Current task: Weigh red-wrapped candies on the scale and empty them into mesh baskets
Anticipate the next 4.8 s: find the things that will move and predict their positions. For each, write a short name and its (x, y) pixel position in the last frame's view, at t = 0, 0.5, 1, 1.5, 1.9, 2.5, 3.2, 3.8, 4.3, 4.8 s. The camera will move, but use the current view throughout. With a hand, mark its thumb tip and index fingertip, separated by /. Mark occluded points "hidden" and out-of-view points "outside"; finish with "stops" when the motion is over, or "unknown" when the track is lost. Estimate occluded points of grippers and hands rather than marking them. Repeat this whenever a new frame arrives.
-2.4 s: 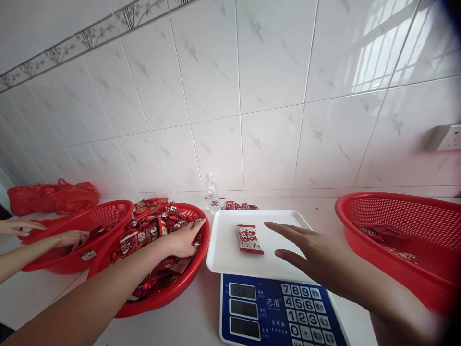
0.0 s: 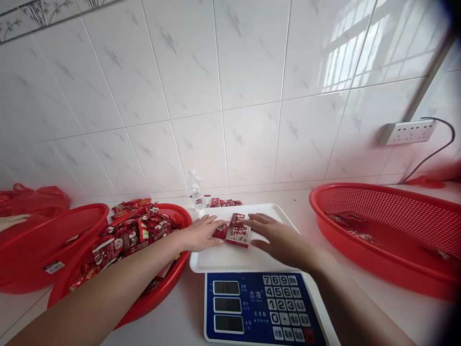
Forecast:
white and red candy packet: (238, 233) (260, 232) (261, 232) (262, 231) (262, 230) (255, 229) stops
long red candy bar: (241, 219) (268, 240) (270, 240) (275, 242) (277, 245) (274, 244) (271, 230) (261, 218) (267, 225) (264, 219)
small dark red candy: (221, 231) (223, 231) (223, 231) (223, 231) (248, 244) (237, 239) stops
small red and white candies: hidden hidden (165, 236) (212, 229) (245, 227) (230, 219) (225, 224) (234, 227) (223, 224) (229, 223)
left hand: (226, 242)/(226, 221) (199, 227)/(202, 216) (169, 237)/(169, 237) (221, 214)/(220, 213) (261, 239)/(248, 213) (241, 222)/(235, 207) (225, 237)/(230, 225) (245, 240)/(240, 220) (224, 228)/(228, 218) (237, 229)/(232, 216)
right hand: (254, 240)/(241, 223) (264, 232)/(255, 219) (267, 230)/(259, 215) (272, 228)/(263, 218) (271, 235)/(259, 224) (267, 232)/(257, 224) (280, 236)/(264, 222) (255, 244)/(245, 234) (265, 231)/(259, 227) (265, 233)/(259, 231)

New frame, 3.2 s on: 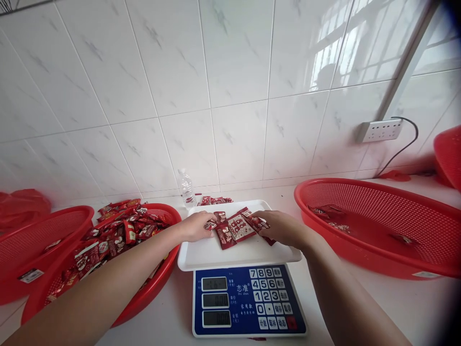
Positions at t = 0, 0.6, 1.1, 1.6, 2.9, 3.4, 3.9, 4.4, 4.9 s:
long red candy bar: (257, 226) (247, 214) (254, 221) (250, 215) (249, 212) (248, 212) (249, 210) (247, 211) hidden
small dark red candy: (225, 236) (225, 237) (222, 234) (222, 234) (222, 234) (222, 229) (219, 222) (219, 224) (225, 208)
small red and white candies: (214, 222) (222, 225) (212, 222) (218, 220) (221, 222) (217, 225) (213, 218) (218, 218) (226, 204)
left hand: (213, 235)/(219, 223) (233, 236)/(229, 218) (212, 226)/(217, 216) (225, 226)/(221, 214) (227, 220)/(217, 221) (227, 232)/(222, 223) (223, 217)/(215, 219) (227, 219)/(221, 216) (236, 198)/(233, 203)
right hand: (266, 231)/(251, 218) (242, 240)/(233, 231) (252, 227)/(247, 224) (251, 229)/(246, 227) (248, 233)/(239, 224) (248, 233)/(238, 220) (249, 231)/(239, 219) (246, 232)/(237, 225) (235, 214)/(229, 202)

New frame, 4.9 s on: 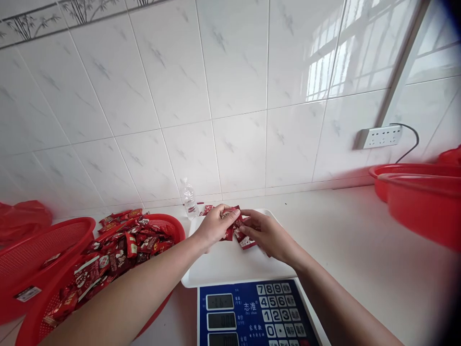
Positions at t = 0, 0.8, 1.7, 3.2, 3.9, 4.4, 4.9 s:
small dark red candy: (230, 223) (248, 224) hidden hidden hidden hidden hidden
small red and white candies: (230, 215) (240, 217) hidden hidden hidden hidden hidden
dark red packet with gold lettering: hidden hidden hidden (226, 253) (228, 254) (227, 253) (247, 243)
bright orange-red candy: hidden hidden hidden hidden hidden (149, 222) (198, 256)
left hand: (240, 208)/(237, 213) (235, 202)/(240, 212) (251, 255)/(252, 233) (176, 239)/(178, 237) (167, 251)/(172, 251) (162, 226)/(161, 225) (210, 241)/(214, 228)

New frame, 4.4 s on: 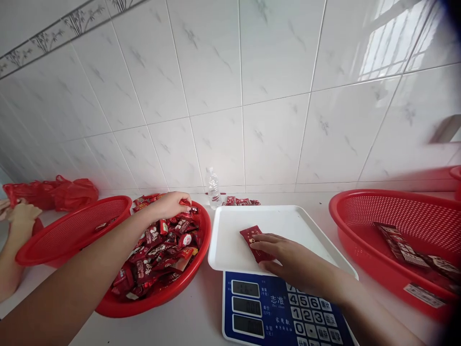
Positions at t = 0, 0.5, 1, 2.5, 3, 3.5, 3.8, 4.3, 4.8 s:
dark red packet with gold lettering: (256, 243) (279, 237) (277, 237) (278, 238) (278, 236) (273, 233) (274, 232) stops
bright orange-red candy: (186, 204) (239, 241) (239, 241) (239, 241) (239, 241) (239, 241) (239, 241) (237, 253) (244, 245)
crimson candy with gold edges: hidden (246, 239) (246, 239) (246, 239) (245, 238) (245, 239) (245, 239) (245, 236) (224, 249)
left hand: (192, 209)/(190, 209) (238, 229)/(241, 218) (220, 222)/(223, 220) (204, 213)/(200, 216) (256, 242)/(247, 216) (261, 235)/(262, 225) (245, 213)/(244, 217) (256, 248)/(252, 221) (255, 224)/(243, 229)
right hand: (264, 260)/(247, 245) (280, 248)/(268, 238) (279, 249)/(266, 236) (281, 248)/(268, 230) (282, 249)/(273, 241) (282, 247)/(268, 239) (283, 245)/(271, 238) stops

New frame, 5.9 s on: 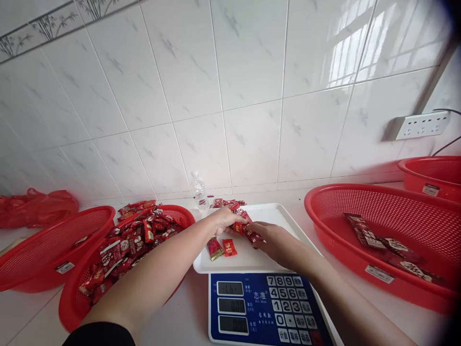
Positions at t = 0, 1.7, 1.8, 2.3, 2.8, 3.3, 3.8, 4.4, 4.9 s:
bright orange-red candy: (229, 247) (229, 247) (229, 247) (233, 241) (237, 239) stops
crimson candy with gold edges: (215, 248) (215, 248) (215, 248) (228, 243) (232, 245) stops
small red candy: (237, 226) (245, 227) (243, 223) (247, 224) stops
dark red candy with white print: hidden hidden hidden hidden hidden (175, 229) (193, 210) (230, 235) (230, 235)
left hand: (255, 224)/(249, 219) (97, 211)/(96, 211) (119, 213)/(120, 211) (230, 242)/(235, 237) (181, 244)/(183, 230) (174, 234)/(178, 231) (197, 216)/(196, 217) (210, 219)/(213, 214) (179, 235)/(177, 238)
right hand: (259, 241)/(245, 237) (249, 243)/(241, 227) (247, 246)/(238, 229) (251, 250)/(242, 232) (254, 249)/(245, 230) stops

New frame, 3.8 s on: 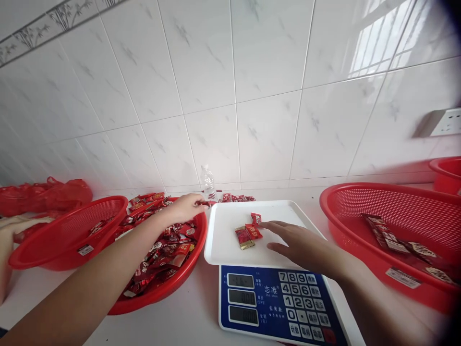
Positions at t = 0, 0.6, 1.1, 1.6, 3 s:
dark red candy with white print: (204, 203) (241, 229) (241, 229) (241, 229) (236, 230)
red candy with round white logo: hidden hidden (188, 224) (229, 233) (218, 236)
left hand: (208, 208)/(207, 209) (221, 212)/(223, 207) (189, 226)/(187, 229) (240, 245)/(236, 222) (215, 293)/(212, 255)
right hand: (270, 243)/(258, 225) (269, 243)/(256, 225) (269, 243)/(258, 227) (269, 242)/(258, 223) (230, 248)/(224, 226)

